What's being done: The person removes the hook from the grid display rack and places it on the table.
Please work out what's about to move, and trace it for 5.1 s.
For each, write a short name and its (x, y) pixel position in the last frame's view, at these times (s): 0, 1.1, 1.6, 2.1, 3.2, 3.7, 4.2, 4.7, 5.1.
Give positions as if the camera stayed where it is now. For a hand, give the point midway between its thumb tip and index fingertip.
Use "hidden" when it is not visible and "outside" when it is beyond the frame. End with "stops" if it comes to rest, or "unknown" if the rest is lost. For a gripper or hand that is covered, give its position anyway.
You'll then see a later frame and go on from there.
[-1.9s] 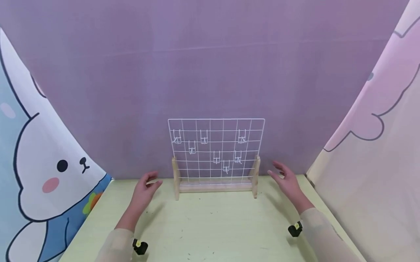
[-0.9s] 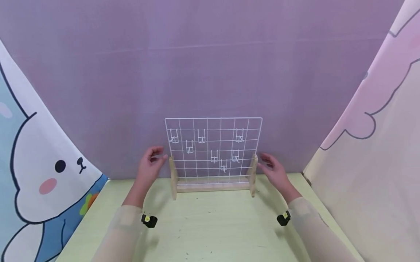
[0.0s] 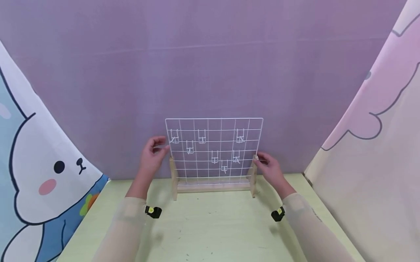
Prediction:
white wire hook: (175, 138) (175, 138) (176, 136) (174, 133) (173, 163) (176, 174) (184, 180) (187, 186) (188, 189)
left hand: (166, 142) (172, 141) (171, 139) (168, 137) (165, 161) (170, 171) (177, 178) (181, 183) (182, 187)

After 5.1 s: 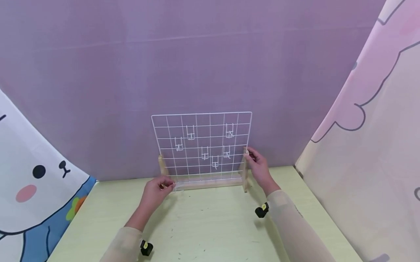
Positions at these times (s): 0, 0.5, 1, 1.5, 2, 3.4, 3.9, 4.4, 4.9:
white wire hook: (178, 187) (177, 191) (177, 195) (176, 197) stops
left hand: (172, 185) (172, 188) (173, 190) (173, 192) (172, 193) (175, 156) (178, 151) stops

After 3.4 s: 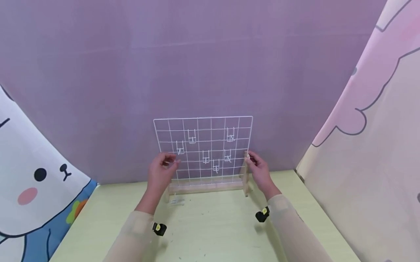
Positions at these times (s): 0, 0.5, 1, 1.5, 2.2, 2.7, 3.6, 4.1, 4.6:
white wire hook: (180, 149) (180, 149) (180, 149) (180, 148) (180, 147) (178, 147) (184, 161) (187, 171) (190, 178)
left hand: (176, 160) (179, 154) (179, 154) (180, 155) (178, 153) (176, 153) (178, 166) (182, 176) (185, 181)

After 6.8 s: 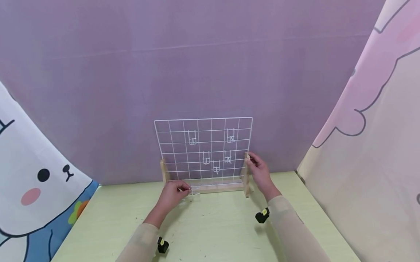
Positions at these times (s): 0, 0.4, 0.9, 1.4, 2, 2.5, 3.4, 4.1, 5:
left hand: (189, 191) (190, 193) (191, 193) (191, 194) (191, 194) (191, 193) (188, 182) (190, 162) (190, 145)

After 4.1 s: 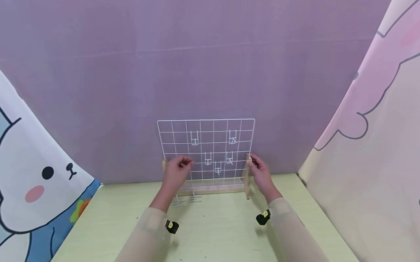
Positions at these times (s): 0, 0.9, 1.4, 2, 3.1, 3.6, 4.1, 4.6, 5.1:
white wire hook: (194, 139) (194, 139) (194, 139) (194, 138) (196, 135) (195, 138) (194, 144) (193, 150) (193, 156)
left hand: (192, 162) (192, 146) (196, 144) (197, 144) (196, 140) (195, 145) (193, 150) (192, 155) (191, 163)

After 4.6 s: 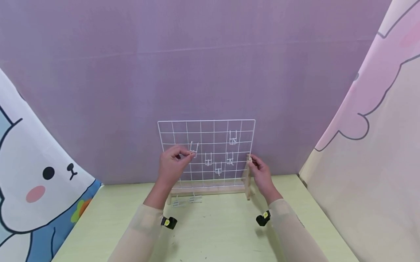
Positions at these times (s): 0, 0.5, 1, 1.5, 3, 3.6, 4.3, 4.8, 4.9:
white wire hook: (193, 151) (193, 156) (193, 163) (194, 171) (207, 194) (210, 199) (211, 203) stops
left hand: (192, 156) (191, 163) (190, 169) (190, 176) (203, 193) (205, 197) (207, 200) stops

